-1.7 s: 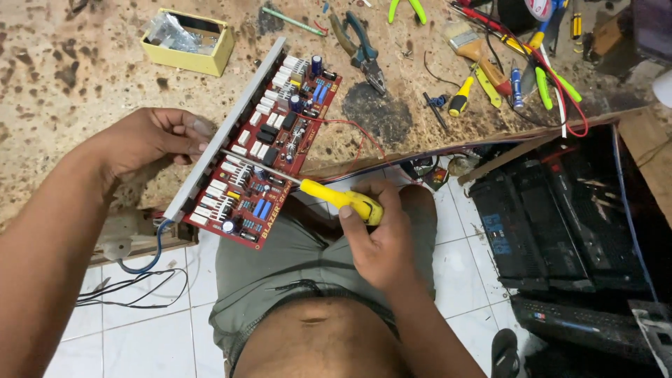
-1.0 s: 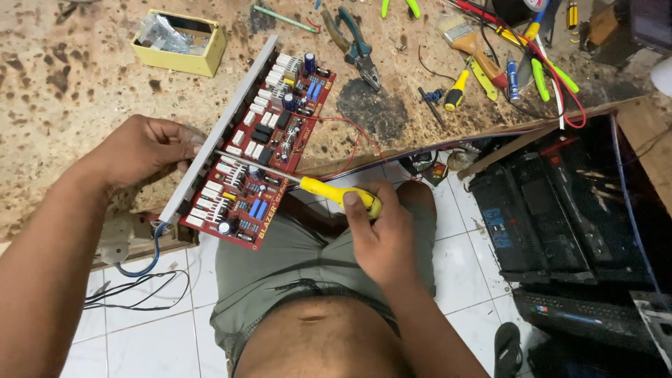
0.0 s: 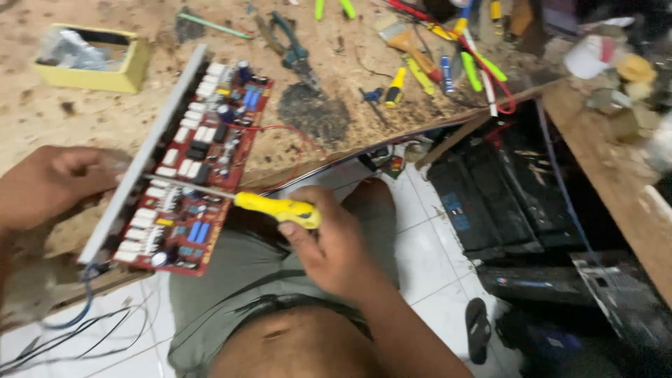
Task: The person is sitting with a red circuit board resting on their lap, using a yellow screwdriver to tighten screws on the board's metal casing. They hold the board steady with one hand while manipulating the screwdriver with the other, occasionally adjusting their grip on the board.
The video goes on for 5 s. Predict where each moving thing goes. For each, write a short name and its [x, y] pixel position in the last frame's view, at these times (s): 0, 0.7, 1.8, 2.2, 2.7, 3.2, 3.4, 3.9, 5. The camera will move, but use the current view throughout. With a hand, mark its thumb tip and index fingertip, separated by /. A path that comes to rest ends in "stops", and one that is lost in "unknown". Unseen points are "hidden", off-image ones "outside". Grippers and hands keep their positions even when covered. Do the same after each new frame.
red circuit board with aluminium heatsink bar: [191, 160] [189, 162] [189, 161] [192, 161] [192, 164] [191, 157] [192, 157] [194, 155] [182, 179]
long yellow-handled screwdriver: [244, 200] [246, 199] [255, 192] [250, 195] [255, 191] [249, 185] [248, 187] [248, 202] hidden
left hand: [125, 175]/[128, 176] [127, 176]/[127, 176] [123, 171]/[129, 179] [124, 176]/[131, 171] [126, 176]/[131, 173] [125, 176]/[127, 172] [124, 177]/[127, 170] [129, 176]/[126, 174] [125, 186]/[117, 187]
right hand: [287, 224]/[294, 197] [289, 221]/[306, 200] [295, 200]/[309, 201] [295, 197]/[302, 200] [301, 190]/[309, 191] [293, 191]/[308, 197] [288, 195]/[308, 187] [288, 220]/[302, 199] unknown

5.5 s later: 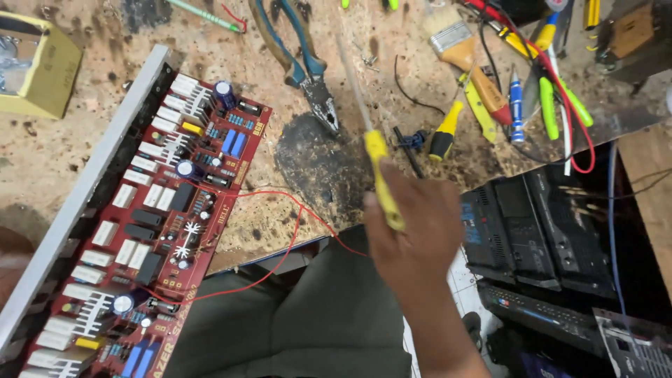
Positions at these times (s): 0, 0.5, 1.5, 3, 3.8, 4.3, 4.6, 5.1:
red circuit board with aluminium heatsink bar: [136, 241] [144, 233] [161, 229] [152, 236] [125, 254] [133, 251] stops
long yellow-handled screwdriver: [374, 142] [354, 123] stops
right hand: [369, 192]/[383, 166] [368, 40]/[360, 34] [119, 240]/[104, 236] [120, 212]/[109, 225] [202, 207]/[195, 187] [210, 192]/[200, 186] [207, 196]/[198, 187] [199, 198]/[196, 192]

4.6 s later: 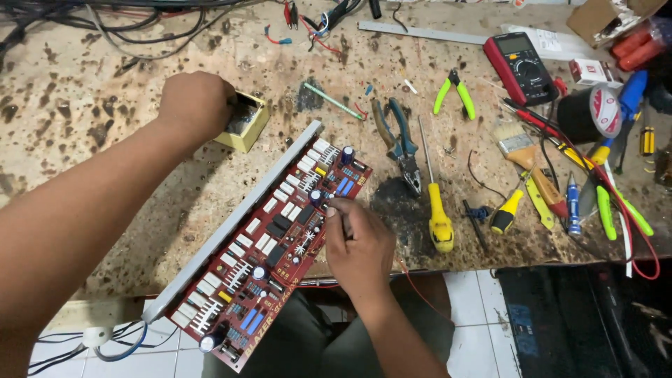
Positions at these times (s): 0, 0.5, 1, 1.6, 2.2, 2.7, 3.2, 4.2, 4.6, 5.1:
long yellow-handled screwdriver: [434, 188] [434, 188] [434, 188] [434, 188] [441, 188] [333, 302] [324, 294] [323, 292] [326, 284] [325, 287]
left hand: [221, 105]/[222, 118] [231, 109]/[235, 109] [233, 106]/[234, 106] [240, 96]/[225, 96] [189, 198]/[196, 190] [201, 209]/[208, 203] [209, 208]/[214, 205] [212, 210]/[216, 209] [223, 208]/[228, 204] [223, 207]/[232, 201]
right hand: [335, 211]/[331, 204] [332, 210]/[331, 206] [333, 212]/[332, 207] [341, 215]/[337, 207] [442, 220]/[457, 198] [350, 330]/[348, 308] [342, 320]/[338, 299] [350, 317]/[337, 298] [361, 303]/[335, 290] [359, 307]/[333, 291]

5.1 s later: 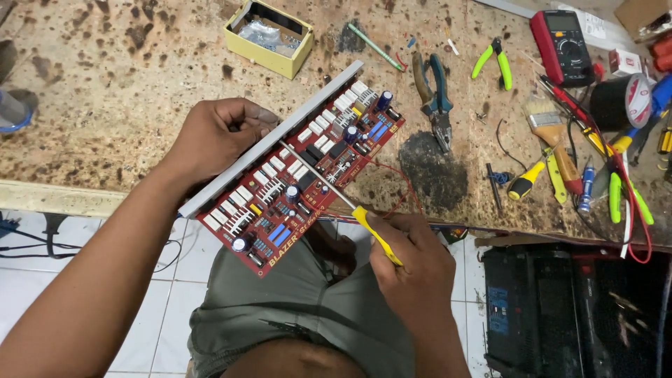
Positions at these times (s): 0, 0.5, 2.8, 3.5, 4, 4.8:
left hand: [266, 127]/[275, 123] [273, 129]/[277, 126] [266, 134]/[258, 123] [267, 133]/[273, 131] stops
right hand: [388, 237]/[369, 216] [382, 239]/[382, 214] [409, 227]/[402, 250] [380, 245]/[390, 223] [392, 244]/[409, 221] [408, 231]/[401, 248]

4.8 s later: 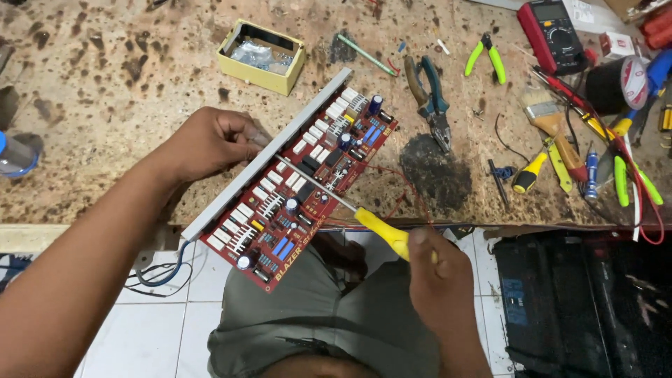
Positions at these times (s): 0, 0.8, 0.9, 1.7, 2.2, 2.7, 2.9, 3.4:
left hand: [262, 152]/[266, 148] [254, 146]/[265, 137] [257, 153]/[269, 137] [249, 174]/[245, 128] [244, 154]/[253, 144] [257, 151]/[254, 155] [254, 154]/[246, 160] [258, 150]/[247, 160]
right hand: [414, 237]/[409, 254] [406, 226]/[392, 238] [406, 226]/[393, 236] [405, 229]/[400, 249] [389, 252]/[412, 229] [404, 234]/[404, 231] [390, 235]/[410, 232] [391, 217]/[381, 225]

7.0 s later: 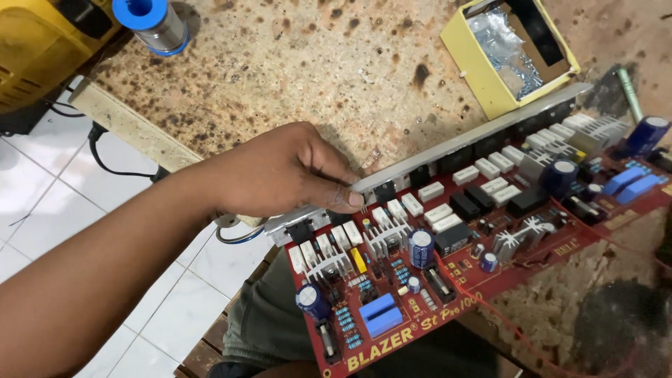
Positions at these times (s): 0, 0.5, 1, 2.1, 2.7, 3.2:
red circuit board with aluminium heatsink bar: [475, 223] [473, 227] [456, 232] [447, 238] stops
left hand: [362, 206]/[365, 213] [364, 206]/[347, 218] [377, 227]/[368, 226] [338, 208]/[336, 217] [339, 212]/[335, 215] [337, 209]/[329, 214]

